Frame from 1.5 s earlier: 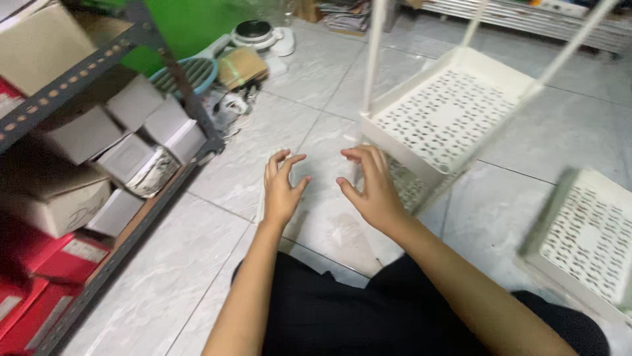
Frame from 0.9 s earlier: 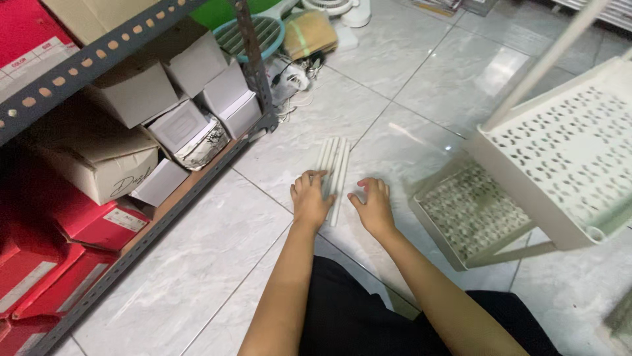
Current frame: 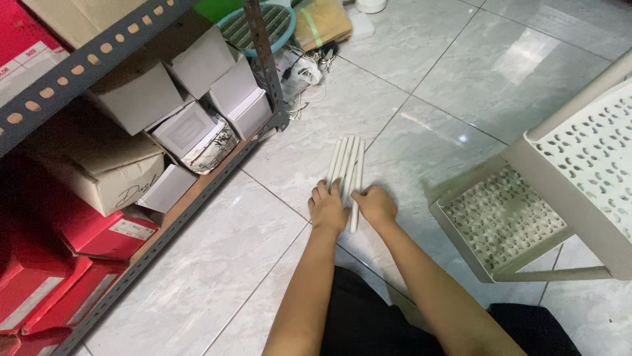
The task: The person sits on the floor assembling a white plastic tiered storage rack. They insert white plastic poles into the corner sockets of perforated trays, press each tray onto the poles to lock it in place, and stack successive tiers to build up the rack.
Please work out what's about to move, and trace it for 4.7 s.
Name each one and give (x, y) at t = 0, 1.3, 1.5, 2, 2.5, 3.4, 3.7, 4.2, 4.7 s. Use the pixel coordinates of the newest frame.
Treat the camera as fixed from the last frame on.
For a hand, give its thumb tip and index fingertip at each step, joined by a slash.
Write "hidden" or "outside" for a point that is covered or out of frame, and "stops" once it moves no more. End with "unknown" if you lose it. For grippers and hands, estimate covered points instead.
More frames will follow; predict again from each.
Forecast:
white plastic pole: (357, 186) (600, 130) outside outside outside outside outside outside outside
left hand: (349, 210)/(336, 180) (472, 230)/(482, 191) (563, 265)/(580, 218) outside outside (629, 277)/(616, 242) outside/(621, 246) (627, 273)/(614, 245) outside/(617, 247)
right hand: (353, 194)/(363, 199) (542, 203)/(537, 170) outside outside outside outside outside outside outside

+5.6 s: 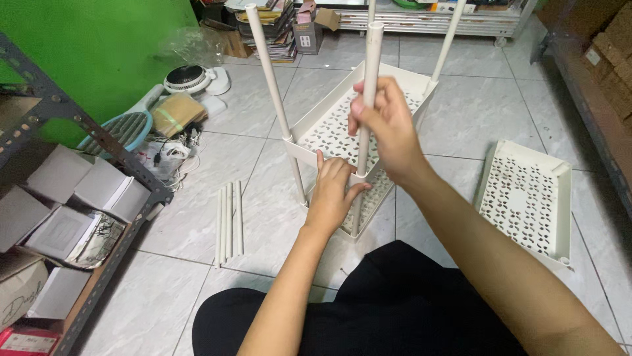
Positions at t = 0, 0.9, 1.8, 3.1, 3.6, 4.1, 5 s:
white plastic pole: (368, 101) (370, 103) (370, 101) (368, 104) (370, 103) (370, 119) (370, 119)
left hand: (369, 188)/(355, 172) (369, 189)/(355, 172) (368, 188)/(355, 172) (369, 190)/(356, 173) (369, 188)/(353, 174) (392, 202)/(377, 180) (528, 224)/(528, 203)
right hand: (357, 106)/(358, 97) (376, 90)/(385, 101) (354, 107)/(363, 119) (351, 133)/(365, 143) (353, 134)/(367, 139) (415, 137)/(393, 118) (592, 213)/(587, 200)

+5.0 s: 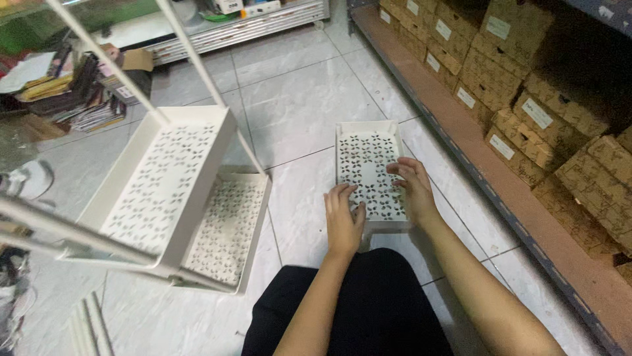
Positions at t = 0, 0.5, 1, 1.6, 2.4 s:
white perforated plastic tray: (369, 172) (374, 170) (370, 161) (322, 98) outside
left hand: (362, 204)/(354, 187) (357, 205)/(361, 185) (347, 197)/(358, 174) (279, 178)/(299, 157) (113, 138)/(108, 126)
right hand: (404, 171)/(400, 160) (408, 195)/(410, 174) (416, 192)/(403, 179) (385, 157)/(372, 153) (272, 76)/(256, 81)

